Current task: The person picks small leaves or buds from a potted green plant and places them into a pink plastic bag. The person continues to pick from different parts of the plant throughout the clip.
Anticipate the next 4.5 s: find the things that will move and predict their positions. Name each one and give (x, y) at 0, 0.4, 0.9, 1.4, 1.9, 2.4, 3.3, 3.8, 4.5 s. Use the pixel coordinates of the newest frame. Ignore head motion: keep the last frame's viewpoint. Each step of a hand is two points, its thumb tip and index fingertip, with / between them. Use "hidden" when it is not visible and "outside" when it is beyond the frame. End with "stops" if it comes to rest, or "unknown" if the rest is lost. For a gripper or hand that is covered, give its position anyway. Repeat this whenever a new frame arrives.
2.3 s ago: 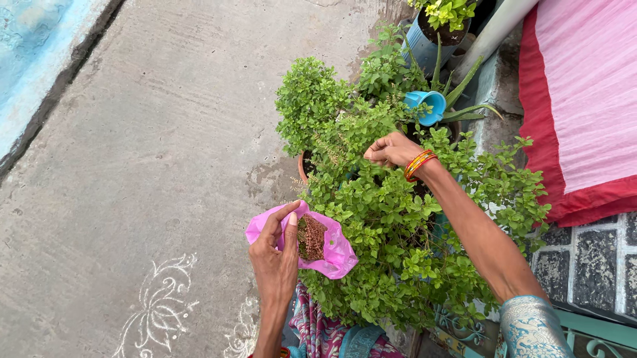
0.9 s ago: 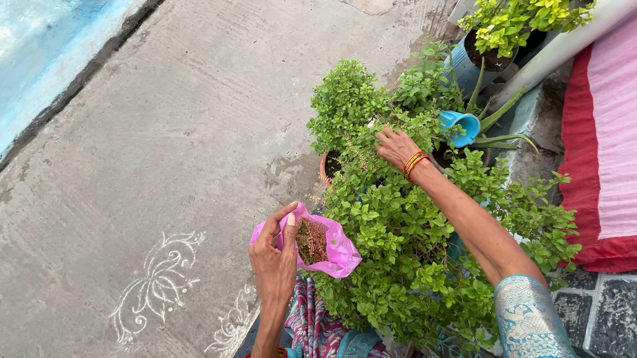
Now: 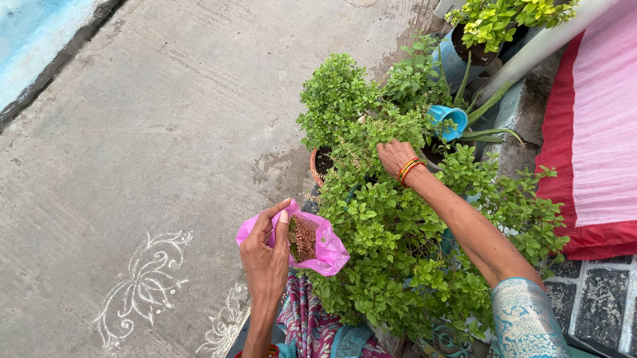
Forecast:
pink plastic bag: (300, 239) (302, 238) (300, 238) (302, 239) (303, 241) (307, 240) (314, 237) (314, 236) (327, 235)
left hand: (286, 214)/(287, 202) (286, 214)/(288, 202) (287, 215)/(287, 203) (288, 216)/(288, 204) (288, 217)/(290, 205) (293, 216)/(295, 204) (299, 214)/(300, 202) (302, 211)/(304, 200) (313, 210)/(313, 197)
right hand: (388, 154)/(389, 151) (388, 149)/(393, 149) (403, 149)/(399, 152) (384, 162)/(378, 168) (392, 153)/(383, 152) (373, 173)/(375, 160) (407, 175)/(408, 172) (400, 184)/(408, 184) (381, 173)/(381, 176)

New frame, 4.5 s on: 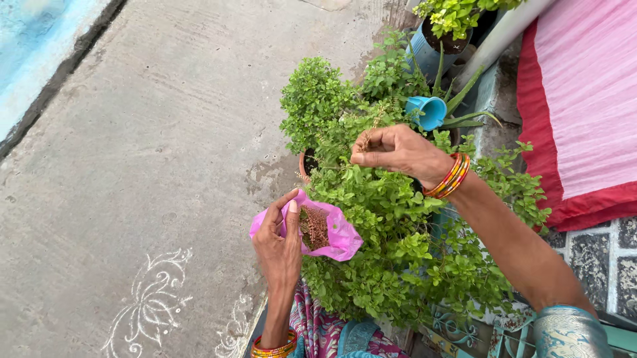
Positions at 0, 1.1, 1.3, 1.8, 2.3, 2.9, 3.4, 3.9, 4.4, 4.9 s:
pink plastic bag: (312, 227) (293, 240) (302, 231) (301, 231) (304, 230) (311, 227) (313, 228) (314, 228) (315, 228) (309, 230)
left hand: (295, 204)/(295, 191) (276, 211)/(278, 197) (278, 211)/(280, 197) (286, 209)/(287, 196) (291, 207)/(290, 196) (296, 202)/(296, 191) (298, 203)/(298, 192) (303, 203)/(303, 192) (306, 202)/(306, 191) (297, 205)/(296, 194)
right hand: (357, 160)/(358, 164) (309, 234)/(287, 228) (338, 178)/(332, 170) (383, 169)/(355, 160) (378, 164)/(372, 162) (380, 168)/(375, 164) (389, 158)/(385, 152) (398, 162)/(394, 157) (405, 156)/(392, 146) (354, 145)/(354, 144)

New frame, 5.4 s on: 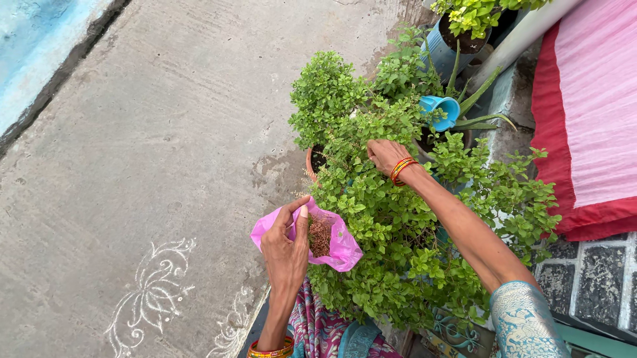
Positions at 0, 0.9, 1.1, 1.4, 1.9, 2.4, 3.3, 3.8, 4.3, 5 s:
pink plastic bag: (315, 235) (326, 231) (327, 232) (332, 229) (321, 220) (324, 222) (321, 226) stops
left hand: (304, 211)/(305, 200) (320, 203)/(321, 192) (322, 203)/(323, 192) (330, 198)/(330, 187) (323, 193)/(322, 180) (313, 195)/(313, 183) (313, 198)/(314, 186) (315, 198)/(316, 188) stops
right hand: (376, 157)/(375, 155) (385, 162)/(384, 161) (394, 163)/(392, 163) (408, 150)/(401, 147) (333, 234)/(318, 210) (361, 157)/(359, 154) (382, 157)/(380, 157) (382, 167)/(378, 162) (392, 165)/(392, 161) (405, 163)/(402, 159)

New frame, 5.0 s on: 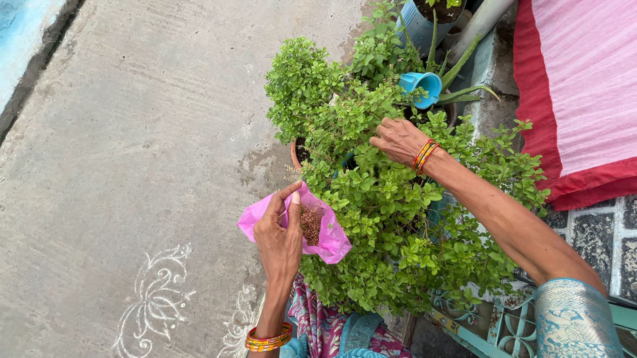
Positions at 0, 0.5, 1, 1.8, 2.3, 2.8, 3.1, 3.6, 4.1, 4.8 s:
pink plastic bag: (304, 225) (302, 221) (297, 227) (303, 215) (302, 217) (303, 214) (305, 213) (305, 212) (302, 213) (300, 216)
left hand: (296, 197)/(297, 184) (291, 198)/(290, 186) (282, 203)/(283, 190) (285, 191)/(285, 178) (292, 190)/(291, 177) (294, 185)/(292, 173) (295, 185)/(293, 173) (294, 184)/(292, 174) (291, 187)/(291, 176) (290, 189)/(290, 178)
right hand: (386, 146)/(382, 141) (304, 234)/(299, 221) (365, 164)/(365, 158) (380, 152)/(373, 152) (361, 163)/(364, 157) (363, 162)/(366, 160) (372, 161)/(371, 159) (395, 161)/(391, 157) (400, 162)/(401, 158) (369, 162)/(375, 162)

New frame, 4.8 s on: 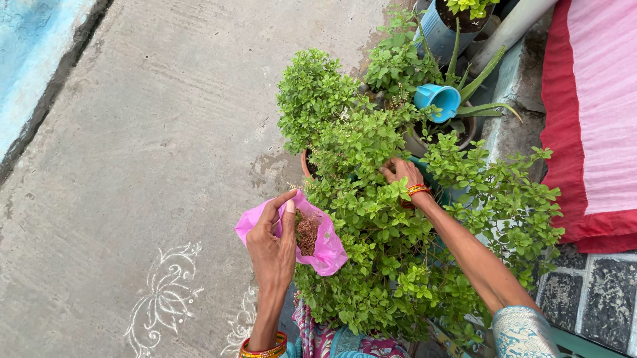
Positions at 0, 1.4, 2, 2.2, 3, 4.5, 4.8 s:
right hand: (382, 170)/(389, 170) (413, 189)/(413, 193) (433, 202)/(431, 206) (421, 191)/(421, 197) (337, 233)/(347, 227) (420, 135)/(425, 132) (432, 102)/(430, 108)

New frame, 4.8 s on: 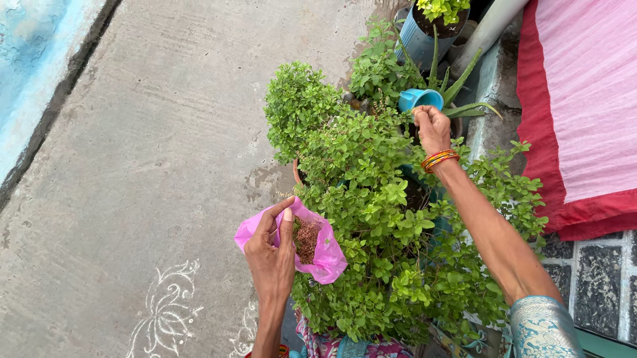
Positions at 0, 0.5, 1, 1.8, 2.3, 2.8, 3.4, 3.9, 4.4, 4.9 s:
left hand: (289, 216)/(289, 203) (281, 218)/(281, 205) (275, 218)/(276, 206) (278, 218)/(278, 206) (277, 218)/(276, 207) (277, 217)/(277, 207) (279, 219)/(279, 207) stops
right hand: (417, 110)/(415, 116) (414, 109)/(408, 109) (400, 123)/(387, 117) (391, 131)/(375, 126) (385, 129)/(375, 126) (399, 132)/(400, 132) (405, 106)/(407, 111) (386, 115)/(383, 116) (381, 134)/(378, 136) (399, 133)/(402, 135)

